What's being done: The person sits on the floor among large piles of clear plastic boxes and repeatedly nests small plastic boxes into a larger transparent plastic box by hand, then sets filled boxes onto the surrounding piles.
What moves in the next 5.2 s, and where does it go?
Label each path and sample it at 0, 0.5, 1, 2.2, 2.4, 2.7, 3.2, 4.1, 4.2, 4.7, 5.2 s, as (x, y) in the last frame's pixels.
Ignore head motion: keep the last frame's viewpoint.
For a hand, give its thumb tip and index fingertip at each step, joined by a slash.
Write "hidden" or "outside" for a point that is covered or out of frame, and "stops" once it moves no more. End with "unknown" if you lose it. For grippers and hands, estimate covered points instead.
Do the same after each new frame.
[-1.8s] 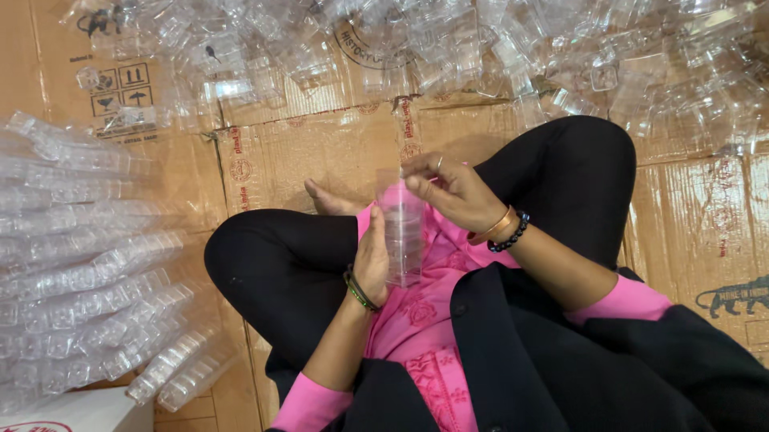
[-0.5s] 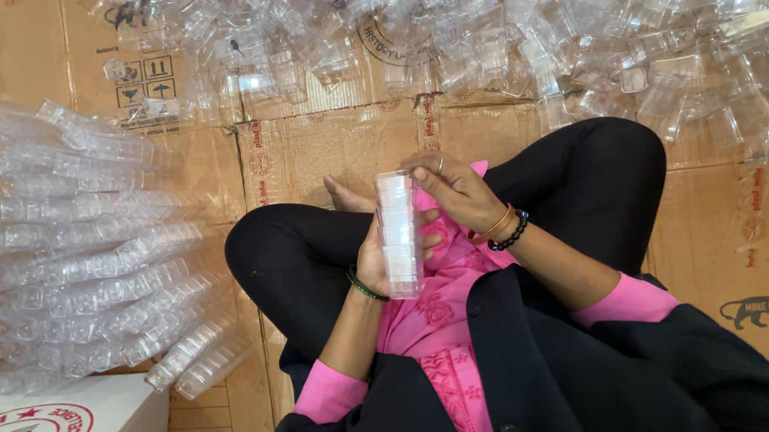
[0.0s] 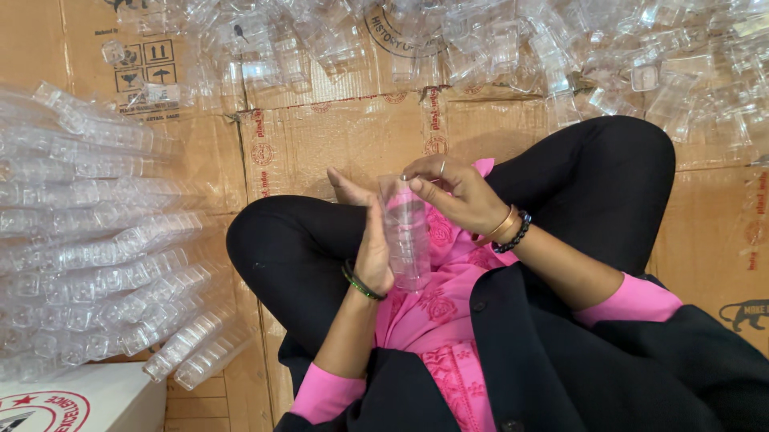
stack of nested clear plastic boxes: (406, 234) (402, 226) (213, 174) hidden hidden hidden hidden (168, 160) stops
left hand: (366, 201)/(400, 188) (367, 192)/(418, 198) (281, 142)/(265, 124) (145, 8)/(91, 24) (132, 33)/(86, 45) (131, 80)/(99, 85) (118, 104)/(106, 110) (322, 56)/(301, 44) (385, 53)/(366, 34) (247, 78)/(213, 68) (391, 82)/(366, 64)
right hand: (417, 185)/(407, 176) (412, 170)/(398, 158) (451, 158)/(445, 139) (268, 99)/(233, 76) (275, 102)/(245, 81) (278, 104)/(247, 82) (278, 107)/(248, 84) (376, 95)/(364, 80) (421, 83)/(408, 68) (453, 77)/(461, 44) (508, 51)/(525, 41)

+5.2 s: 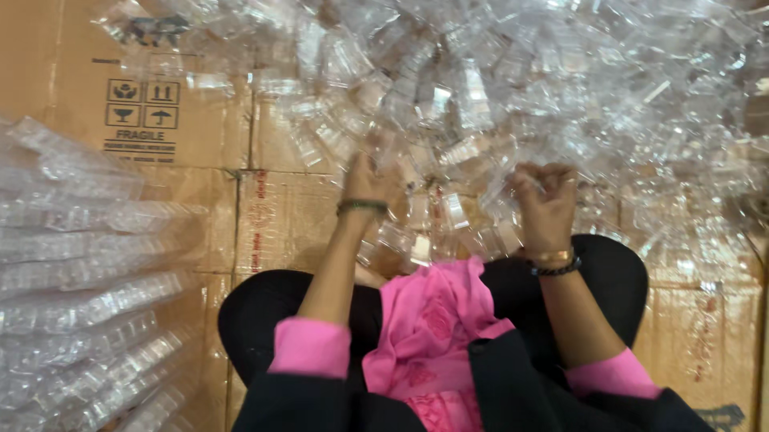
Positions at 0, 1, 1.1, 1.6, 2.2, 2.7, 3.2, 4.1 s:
stack of nested clear plastic boxes: (382, 156) (351, 275) (363, 285) (421, 302) (432, 296) (416, 288) (480, 279) (488, 276)
left hand: (399, 171)/(376, 148) (315, 240)/(339, 226) (337, 251)/(351, 237) (405, 247)/(430, 246) (421, 265)/(437, 248) (395, 256)/(435, 247) (474, 288)/(510, 258) (491, 275)/(486, 248)
right hand: (519, 180)/(534, 172) (392, 179)/(400, 158) (405, 189)/(423, 162) (457, 282)/(487, 251) (440, 301)/(440, 272) (470, 325)/(502, 273) (507, 255)/(492, 251) (625, 366)/(650, 336)

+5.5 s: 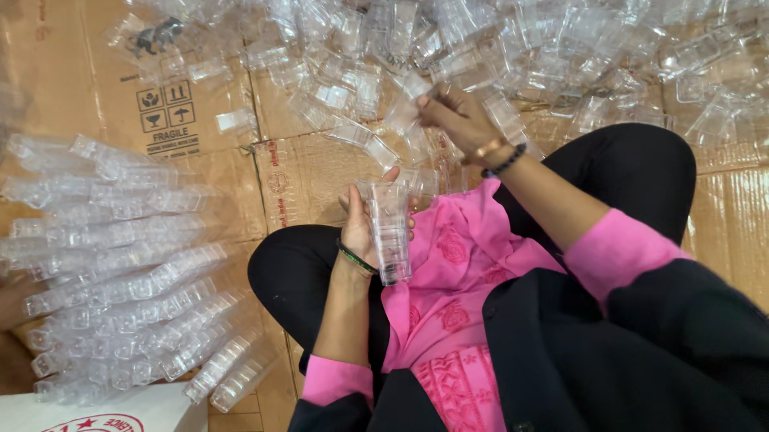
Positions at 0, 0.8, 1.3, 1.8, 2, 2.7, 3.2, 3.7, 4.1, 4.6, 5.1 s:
stack of nested clear plastic boxes: (389, 233) (379, 197) (370, 204) (361, 196) (364, 191) (349, 193) (225, 215) (217, 216) stops
stack of nested clear plastic boxes: hidden hidden hidden hidden hidden hidden hidden hidden (364, 111) (327, 207) (325, 206)
left hand: (347, 185)/(396, 170) (346, 193)/(332, 157) (310, 182)/(330, 140) (298, 177)/(302, 136) (309, 169)/(303, 142) (320, 170)/(368, 147) (280, 187)/(269, 180) (335, 141)/(306, 139) (375, 118)/(361, 102) (324, 214)/(302, 174) (317, 212)/(313, 185)
right hand: (424, 109)/(422, 114) (402, 211)/(409, 203) (439, 206)/(430, 176) (409, 233)/(424, 189) (413, 226)/(429, 188) (399, 235)/(388, 232) (439, 204)/(432, 183) (371, 170)/(380, 139) (427, 104)/(426, 89) (367, 178)/(351, 156) (391, 174)/(381, 152)

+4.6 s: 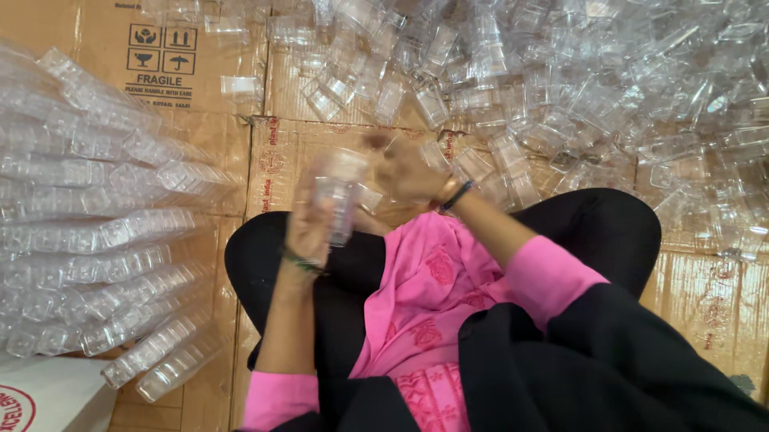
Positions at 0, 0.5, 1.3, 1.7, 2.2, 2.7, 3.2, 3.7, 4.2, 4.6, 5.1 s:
stack of nested clear plastic boxes: (336, 198) (329, 197) (398, 220) (374, 215) (413, 212) (410, 208) (428, 199) (543, 109) (458, 184) (418, 225) (422, 223)
small clear plastic box: hidden hidden hidden hidden hidden hidden hidden (308, 140) (370, 164) (376, 160) (391, 177)
left hand: (333, 205)/(317, 159) (322, 201)/(320, 173) (403, 253)/(381, 199) (383, 244)/(337, 189) (388, 219)/(398, 208) (368, 199)/(413, 211) (391, 212)/(414, 203) (352, 170)/(333, 138) (352, 162)/(347, 148) (377, 165)/(347, 149) (393, 177)/(368, 152)
right hand: (373, 180)/(361, 154) (392, 182)/(387, 159) (422, 215)/(409, 202) (408, 199)/(413, 195) (443, 169)/(430, 176) (437, 178)/(431, 151) (439, 202)/(459, 131) (515, 116)/(576, 74) (460, 198)/(486, 126) (419, 246)/(417, 166) (426, 235)/(418, 158)

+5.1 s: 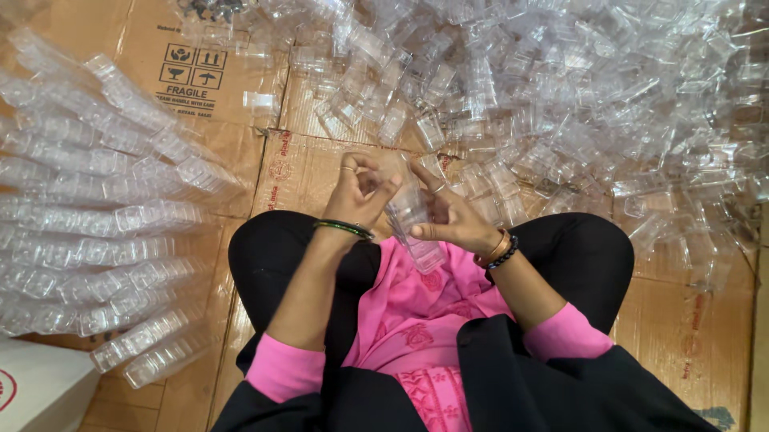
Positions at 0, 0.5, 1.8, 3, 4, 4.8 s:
stack of nested clear plastic boxes: (412, 222) (418, 188) (397, 197) (159, 338) hidden hidden
stack of nested clear plastic boxes: hidden hidden hidden hidden (377, 174) (471, 174)
left hand: (388, 178)/(368, 157) (395, 217)/(399, 199) (379, 218)/(347, 171) (217, 272)/(191, 303) (385, 151)/(379, 145) (459, 188)/(447, 156)
right hand: (415, 230)/(412, 164) (442, 193)/(459, 125) (421, 210)/(428, 159) (378, 137)/(403, 95) (483, 69)/(475, 53) (508, 188)/(531, 131)

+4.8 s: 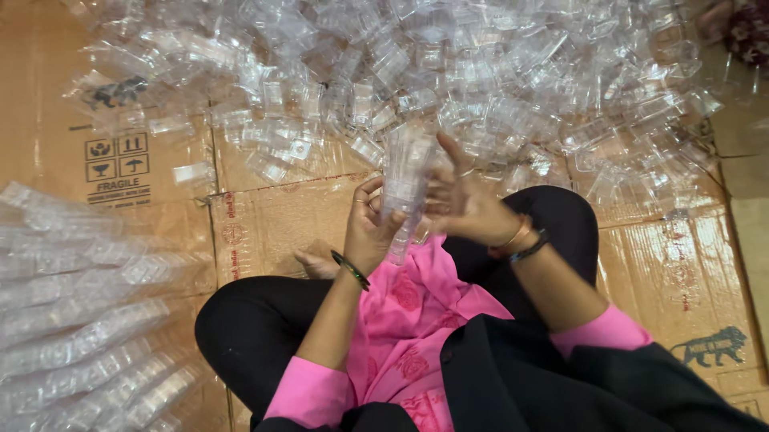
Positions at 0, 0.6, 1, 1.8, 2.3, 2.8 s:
stack of nested clear plastic boxes: (405, 192) (434, 179) (472, 153) (419, 226) (410, 240) (398, 246)
left hand: (397, 209)/(382, 176) (403, 183)/(410, 172) (406, 167)/(416, 164) (405, 264)/(382, 219) (362, 254)/(377, 237) (388, 282)/(360, 241)
right hand: (441, 199)/(447, 133) (425, 201)/(470, 128) (465, 184)/(532, 115) (455, 236)/(445, 205) (447, 257)/(441, 246) (443, 260)/(433, 243)

